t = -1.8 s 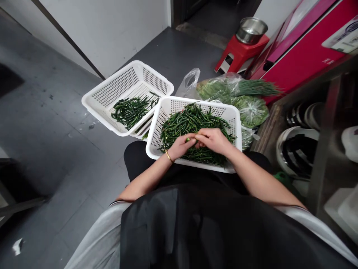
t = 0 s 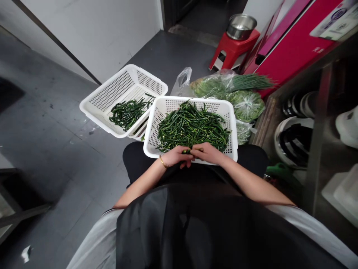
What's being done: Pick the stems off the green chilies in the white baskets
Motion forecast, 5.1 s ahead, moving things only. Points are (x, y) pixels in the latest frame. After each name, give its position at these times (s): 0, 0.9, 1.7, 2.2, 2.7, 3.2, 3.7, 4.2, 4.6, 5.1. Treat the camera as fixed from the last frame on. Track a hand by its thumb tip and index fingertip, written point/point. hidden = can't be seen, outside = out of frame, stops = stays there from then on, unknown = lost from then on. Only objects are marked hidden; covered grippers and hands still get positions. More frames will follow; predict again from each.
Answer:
bunch of green chilies: (186, 152) (186, 151) (185, 145) (174, 148) (183, 153) (182, 157) (176, 137) (172, 142) (180, 148) (184, 151)
left hand: (195, 157)/(193, 160) (195, 142)/(194, 146) (196, 148)/(192, 143) (178, 139)/(176, 140) (193, 144)/(189, 147) (191, 152)/(190, 154) (187, 141)/(181, 137) (182, 138)/(178, 137) (189, 140)/(186, 140) (194, 152)/(191, 151)
right hand: (189, 153)/(195, 159) (193, 158)/(195, 161) (197, 147)/(202, 147) (186, 143)/(193, 137) (188, 155)/(193, 157) (194, 141)/(193, 140) (198, 131)/(199, 131) (199, 136)/(201, 134) (199, 140)/(203, 140) (189, 145)/(194, 152)

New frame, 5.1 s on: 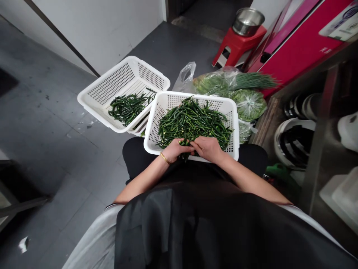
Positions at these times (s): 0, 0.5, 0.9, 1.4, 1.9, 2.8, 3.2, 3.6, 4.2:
bunch of green chilies: (185, 148) (183, 145) (179, 147) (183, 145) (175, 141) (178, 139) (190, 137) (178, 141) (176, 138)
left hand: (196, 150)/(193, 149) (191, 150)/(189, 147) (183, 136)/(180, 140) (190, 137)/(187, 138) (178, 133)/(178, 132) (185, 141)/(183, 137) (197, 143)/(194, 137) (185, 138)/(182, 137) (187, 138)/(182, 136)
right hand: (191, 142)/(196, 149) (197, 134)/(195, 146) (202, 127)/(204, 127) (194, 147)/(194, 151) (194, 129)/(196, 125) (199, 132)/(200, 134) (198, 136)/(197, 139) (191, 150)/(196, 156) (189, 147)/(196, 153)

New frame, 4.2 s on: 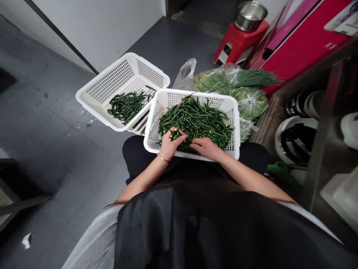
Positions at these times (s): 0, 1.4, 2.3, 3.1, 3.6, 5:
bunch of green chilies: (176, 136) (183, 145) (178, 146) (182, 143) (179, 144) (171, 144)
left hand: (187, 136)/(182, 134) (192, 152)/(189, 148) (187, 140)/(184, 138) (189, 143)/(187, 135) (181, 140)/(178, 135) (176, 136)/(173, 133)
right hand: (190, 146)/(197, 151) (192, 139)/(200, 152) (201, 134)/(201, 135) (193, 148)/(195, 155) (191, 142)/(194, 149) (185, 124)/(188, 125)

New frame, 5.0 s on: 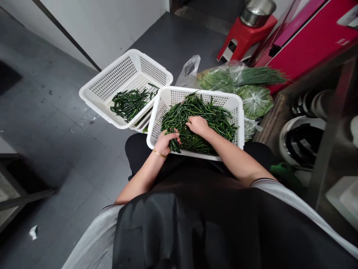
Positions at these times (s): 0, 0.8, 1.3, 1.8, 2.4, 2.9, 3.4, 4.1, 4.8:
bunch of green chilies: (174, 143) (140, 101) (180, 133) (163, 110) (142, 83) hidden hidden hidden hidden
bunch of green chilies: hidden hidden hidden hidden hidden (188, 147) (182, 146) (185, 147) (188, 129)
left hand: (180, 134)/(176, 131) (142, 91)/(141, 91) (184, 121)/(186, 122) unknown
right hand: (188, 122)/(191, 123) (208, 133)/(207, 135) (185, 131)/(190, 137) (195, 149)/(197, 152) (197, 131)/(197, 132) (191, 138)/(195, 144) (209, 127)/(212, 129) (190, 156)/(198, 159) (195, 124)/(194, 126)

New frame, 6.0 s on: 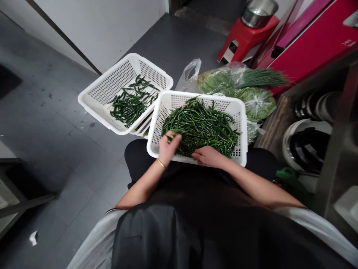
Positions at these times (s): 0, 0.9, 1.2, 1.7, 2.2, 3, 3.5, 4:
bunch of green chilies: (171, 140) (162, 144) (163, 143) (158, 144) (156, 146) (185, 133) (184, 145) (189, 139)
left hand: (180, 136)/(175, 140) (171, 136)/(167, 140) (172, 139)/(173, 136) (171, 137)/(170, 137) (168, 141)/(164, 141) (198, 137)/(193, 134) (192, 151)/(191, 150) (201, 141)/(195, 140)
right hand: (192, 151)/(194, 156) (183, 140)/(181, 139) (195, 135)/(194, 134) (184, 138)/(185, 138) (177, 144)/(177, 145) (193, 126)/(191, 126) (210, 146)/(208, 149) (204, 139)/(205, 140)

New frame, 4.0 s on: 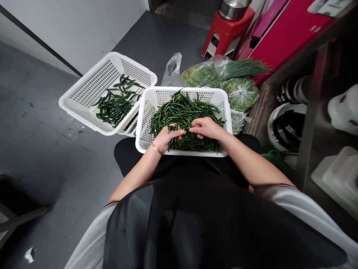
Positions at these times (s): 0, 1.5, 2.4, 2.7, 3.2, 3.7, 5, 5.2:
bunch of green chilies: (174, 132) (168, 137) (169, 134) (169, 122) (173, 131) (174, 126) (183, 132) (178, 128)
left hand: (185, 132)/(180, 132) (175, 130)/(171, 129) (181, 134)/(176, 132) (183, 127)/(177, 124) (183, 138)/(183, 130) (179, 131)/(178, 125) (197, 132)/(194, 131) (187, 125)/(184, 126)
right hand: (190, 131)/(191, 131) (197, 130)/(195, 126) (196, 121)/(191, 120) (193, 126)/(193, 124) (194, 118)/(190, 127) (202, 126)/(199, 124) (192, 137)/(198, 142) (197, 135)/(198, 138)

